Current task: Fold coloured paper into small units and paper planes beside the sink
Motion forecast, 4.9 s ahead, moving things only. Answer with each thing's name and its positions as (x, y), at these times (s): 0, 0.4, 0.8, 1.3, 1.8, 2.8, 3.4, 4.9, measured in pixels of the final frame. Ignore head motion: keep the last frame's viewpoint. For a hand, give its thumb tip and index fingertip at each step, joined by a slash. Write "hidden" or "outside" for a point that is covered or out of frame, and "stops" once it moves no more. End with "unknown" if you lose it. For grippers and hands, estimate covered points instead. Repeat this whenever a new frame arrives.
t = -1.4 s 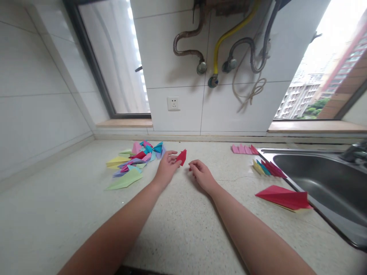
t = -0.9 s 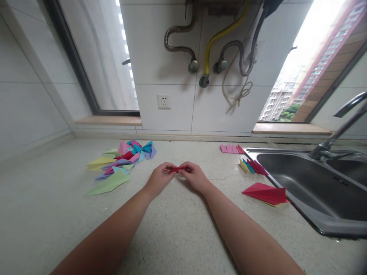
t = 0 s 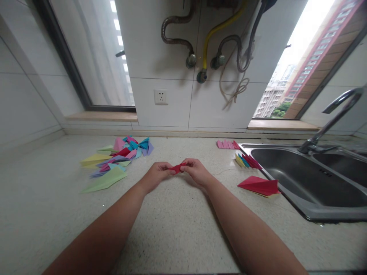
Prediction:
left hand: (176, 172)/(175, 172) (175, 169)/(176, 167) (173, 168)/(175, 163) (174, 168)/(176, 167) (175, 168)/(176, 167) (174, 169)/(175, 170) (174, 170)/(175, 170) (174, 169)/(175, 164)

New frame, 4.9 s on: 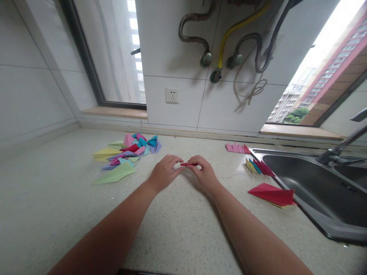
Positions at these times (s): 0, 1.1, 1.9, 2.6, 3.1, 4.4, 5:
left hand: (183, 169)/(184, 164) (182, 168)/(184, 165) (182, 169)/(184, 170) (184, 170)/(185, 169) (184, 170)/(185, 171) (180, 161)/(180, 161) (176, 165)/(180, 162)
right hand: (188, 166)/(187, 165) (187, 168)/(186, 167) (186, 171)/(188, 174) (187, 169)/(186, 170) (187, 168)/(186, 170) (193, 166)/(189, 157) (191, 167)/(189, 166)

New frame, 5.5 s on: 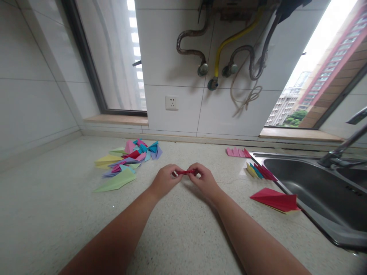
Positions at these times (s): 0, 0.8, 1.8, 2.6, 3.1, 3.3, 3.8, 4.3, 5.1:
small red folded paper unit: (185, 173) (185, 172) (187, 171) (187, 167) (185, 166) (185, 167) (184, 166) (186, 166) (213, 152)
left hand: (182, 175)/(184, 174) (185, 175)/(185, 175) (183, 171)/(185, 170) (185, 172)/(186, 173) (184, 172)/(181, 171) (184, 170)/(184, 171) (183, 169)/(183, 167) (186, 171)/(181, 165) (213, 154)/(211, 153)
right hand: (190, 174)/(189, 173) (190, 172)/(191, 175) (194, 166)/(194, 162) (191, 169)/(190, 172) (188, 172)/(188, 172) (186, 173)/(185, 172) (188, 172)/(189, 173) (190, 174)/(190, 175) (245, 172)/(244, 174)

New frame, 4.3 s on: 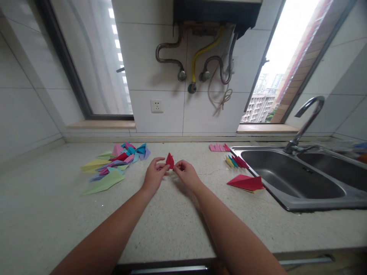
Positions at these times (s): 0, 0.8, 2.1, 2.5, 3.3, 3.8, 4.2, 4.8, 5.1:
small red folded paper unit: (170, 161) (196, 148) (206, 150) (208, 149) stops
left hand: (169, 165)/(165, 161) (196, 150)/(194, 149) (205, 154)/(205, 148) (207, 153)/(206, 148) (209, 152)/(205, 146) (210, 153)/(210, 148) (209, 152)/(209, 147) stops
right hand: (174, 168)/(175, 169) (217, 160)/(217, 162) (204, 170)/(203, 171) (203, 171)/(202, 171) (202, 171)/(201, 172) stops

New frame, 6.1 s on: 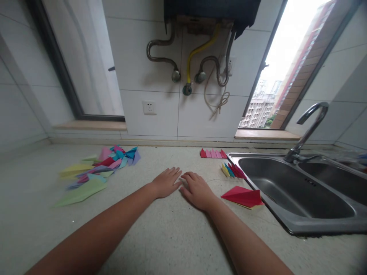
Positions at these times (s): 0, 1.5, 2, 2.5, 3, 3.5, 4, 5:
small light blue folded paper unit: (123, 163) (123, 163) (123, 163) (120, 163) (116, 163) (111, 163) (157, 169) (161, 178)
left hand: (181, 183)/(183, 173) (152, 196)/(158, 194) (152, 197)/(157, 195) (112, 172)/(117, 168) (92, 175)/(92, 173) (100, 162)/(102, 160) (144, 167)/(145, 165) (155, 189)/(157, 183)
right hand: (183, 189)/(181, 179) (169, 185)/(172, 174) (169, 185)/(172, 175) (169, 183)/(172, 174) (169, 183)/(172, 174) (169, 184)/(172, 174) (164, 180)/(164, 175) (159, 185)/(159, 184)

